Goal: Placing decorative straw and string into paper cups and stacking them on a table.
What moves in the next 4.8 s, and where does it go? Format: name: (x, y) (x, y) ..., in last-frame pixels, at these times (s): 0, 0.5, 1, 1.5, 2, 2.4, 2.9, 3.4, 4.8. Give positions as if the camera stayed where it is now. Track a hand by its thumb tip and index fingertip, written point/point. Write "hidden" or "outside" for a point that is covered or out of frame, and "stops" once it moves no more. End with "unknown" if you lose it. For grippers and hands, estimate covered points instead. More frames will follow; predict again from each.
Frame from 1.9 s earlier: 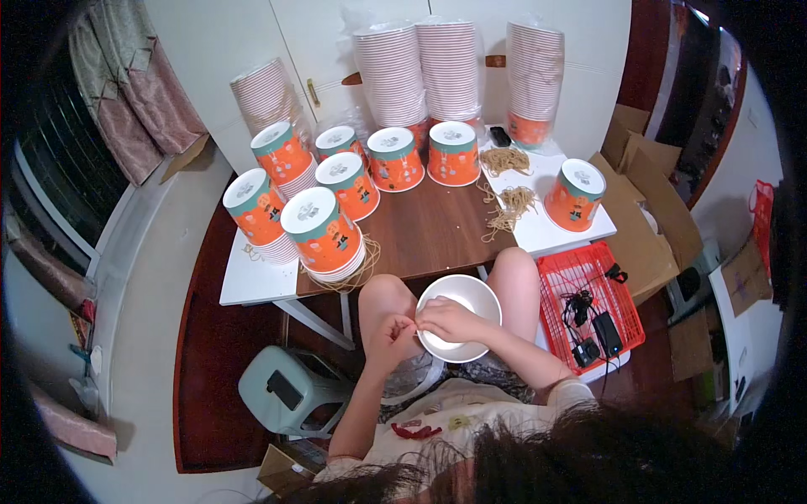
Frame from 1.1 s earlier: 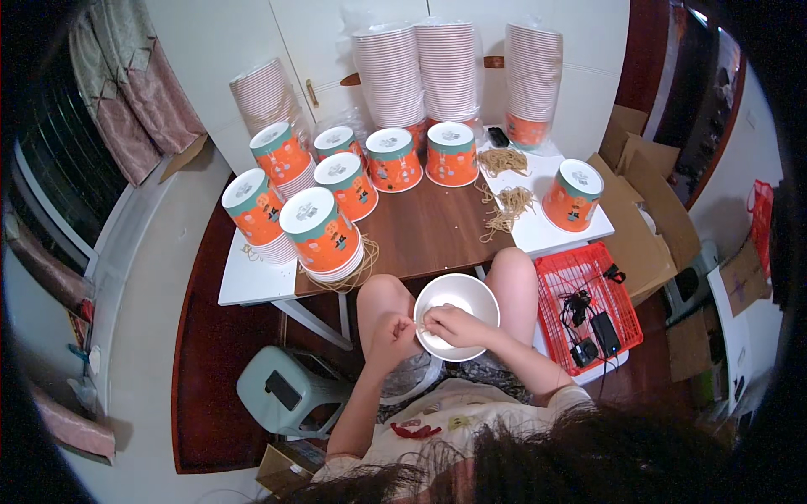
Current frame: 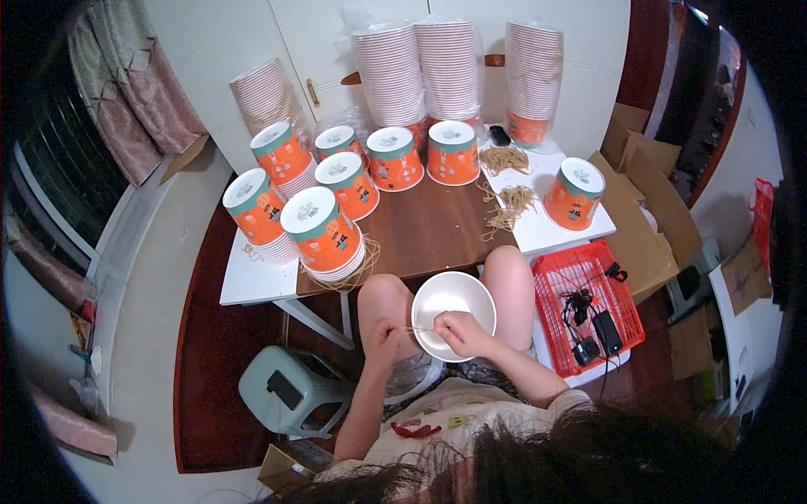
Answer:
orange paper cup with green band: (453, 315) (453, 315) (453, 315) (453, 315) (453, 315) (453, 315) (453, 315) (456, 314) (452, 343)
piece of tan twine: (419, 330) (428, 346) (422, 378) (421, 379) (419, 378) (424, 378) (428, 383) (422, 379) (555, 264)
left hand: (400, 327)/(399, 331) (402, 343)/(403, 343) (416, 372)/(422, 378) (418, 369)/(422, 373) (416, 350)/(416, 355) (416, 348)/(420, 354) (419, 358)/(417, 352) (415, 344)/(412, 343) (434, 300)/(427, 299)
right hand: (438, 329)/(439, 326) (451, 358)/(444, 348) (441, 438)/(426, 433) (434, 443)/(419, 438) (431, 443)/(424, 445) (455, 451)/(444, 444) (460, 451)/(456, 441) (454, 449)/(438, 445) (573, 260)/(551, 240)

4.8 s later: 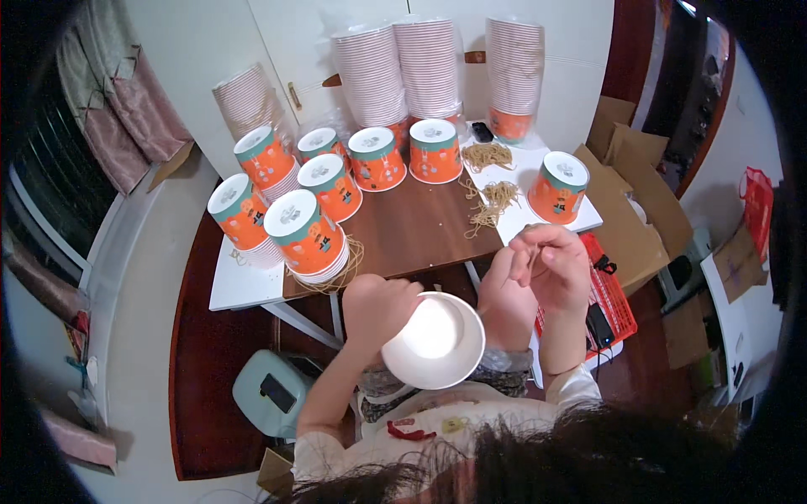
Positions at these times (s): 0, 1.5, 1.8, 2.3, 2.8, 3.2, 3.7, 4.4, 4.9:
orange paper cup with green band: (434, 340) (433, 334) (435, 331) (434, 334) (436, 335) (436, 335) (436, 333) (442, 322) (442, 322)
piece of tan twine: (531, 258) (418, 358) (409, 359) (399, 349) (395, 340) (395, 339) (397, 343) (415, 344) (414, 338)
left hand: (416, 298)/(409, 297) (405, 360)/(402, 357) (403, 361)/(400, 356) (394, 355)/(393, 349) (388, 345)/(387, 340) (390, 344)/(389, 338) (390, 345)/(388, 340) (394, 336)/(398, 337) (407, 340)/(409, 339)
right hand: (550, 253)/(526, 234) (428, 362)/(422, 353) (413, 355)/(411, 344) (402, 351)/(401, 351) (401, 341)/(404, 339) (401, 340)/(404, 339) (410, 366)/(408, 344) (432, 349)/(430, 343) (418, 334)/(416, 329)

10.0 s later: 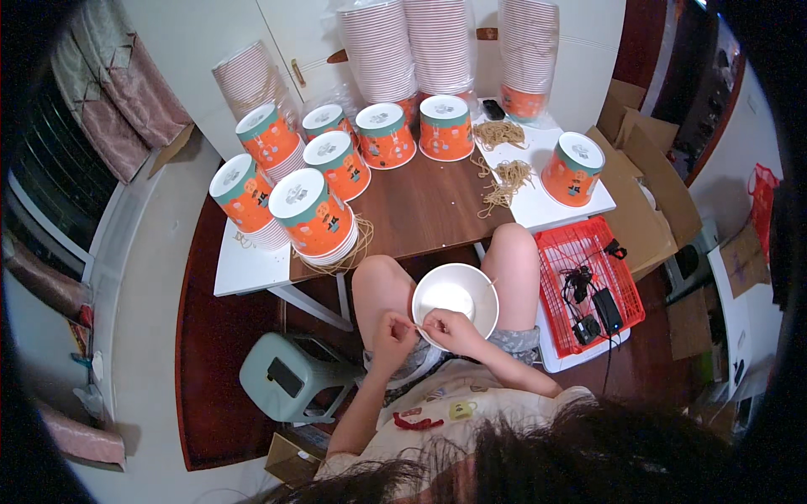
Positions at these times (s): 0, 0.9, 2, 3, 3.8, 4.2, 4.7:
orange paper cup with green band: (455, 306) (455, 306) (455, 306) (455, 306) (454, 326) (452, 326) (435, 295)
piece of tan twine: (420, 326) (426, 336) (430, 335) (426, 355) (424, 372) (429, 370) hidden
left hand: (415, 329)/(405, 323) (422, 337)/(420, 335) (424, 335)/(422, 334) (429, 365)/(430, 367) (418, 358)/(415, 364) (420, 354)/(413, 359) (390, 299)/(388, 292)
right hand: (428, 328)/(428, 327) (433, 336)/(431, 333) (438, 337)/(439, 333) (447, 383)/(436, 376) (449, 414)/(436, 410) (453, 402)/(441, 392) (440, 378)/(426, 366)

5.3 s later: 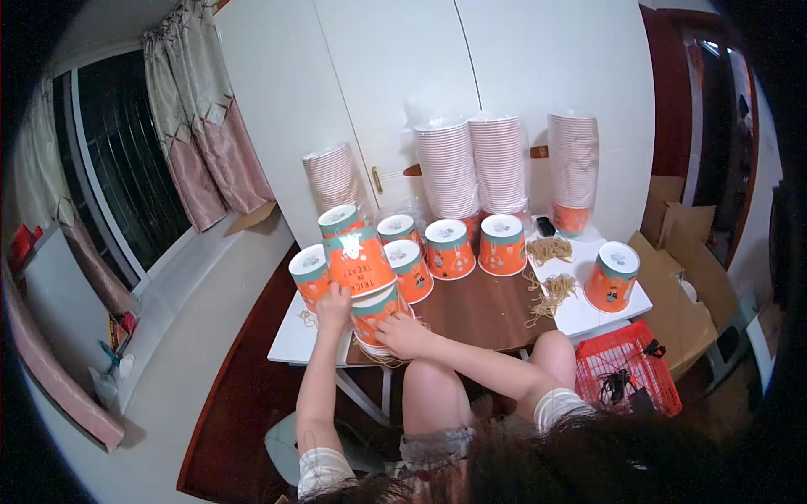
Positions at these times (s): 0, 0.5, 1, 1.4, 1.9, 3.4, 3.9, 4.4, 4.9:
orange paper cup with green band: (358, 262) (364, 292) (372, 307) (374, 304) stops
orange paper cup with green band: (409, 270) (409, 270) (409, 270) (409, 270) (409, 270) (402, 265) (408, 263) (449, 291) (473, 350)
left hand: (339, 294)/(338, 295) (351, 339)/(348, 336) (354, 343)/(353, 339) (381, 309)/(372, 290) (385, 301)/(378, 286) (372, 323)/(366, 304) (384, 310)/(382, 293) (404, 320)/(383, 291) (437, 360)/(438, 348)
right hand: (386, 344)/(381, 336) (397, 364)/(393, 356) (398, 365)/(397, 352) (399, 356)/(412, 340) (395, 371)/(392, 362) (417, 294)/(413, 280) (416, 263)/(414, 260) (483, 254)/(479, 252) (511, 318)/(505, 320)

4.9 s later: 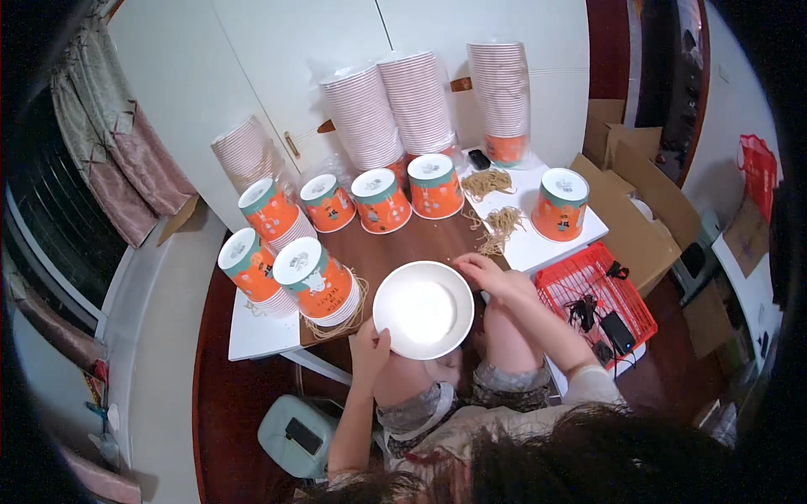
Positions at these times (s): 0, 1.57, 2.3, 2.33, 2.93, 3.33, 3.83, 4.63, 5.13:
orange paper cup with green band: (424, 310) (433, 304) (429, 328) (426, 330) (418, 351) (432, 389) (451, 399) (385, 339) (375, 325)
left hand: (387, 330)/(385, 316) (405, 366)/(393, 333) (383, 358)/(386, 352) (381, 355)/(383, 350) (366, 343)/(370, 349) (394, 364)/(388, 356) (421, 383)/(408, 375) (341, 347)/(335, 352) (382, 364)/(372, 378)
right hand: (457, 267)/(451, 270) (483, 347)/(491, 312) (477, 343)/(474, 282) (471, 350)/(472, 287) (444, 404)/(440, 371) (454, 353)/(443, 348) (419, 379)/(413, 376) (457, 314)/(452, 311) (446, 309)/(436, 303)

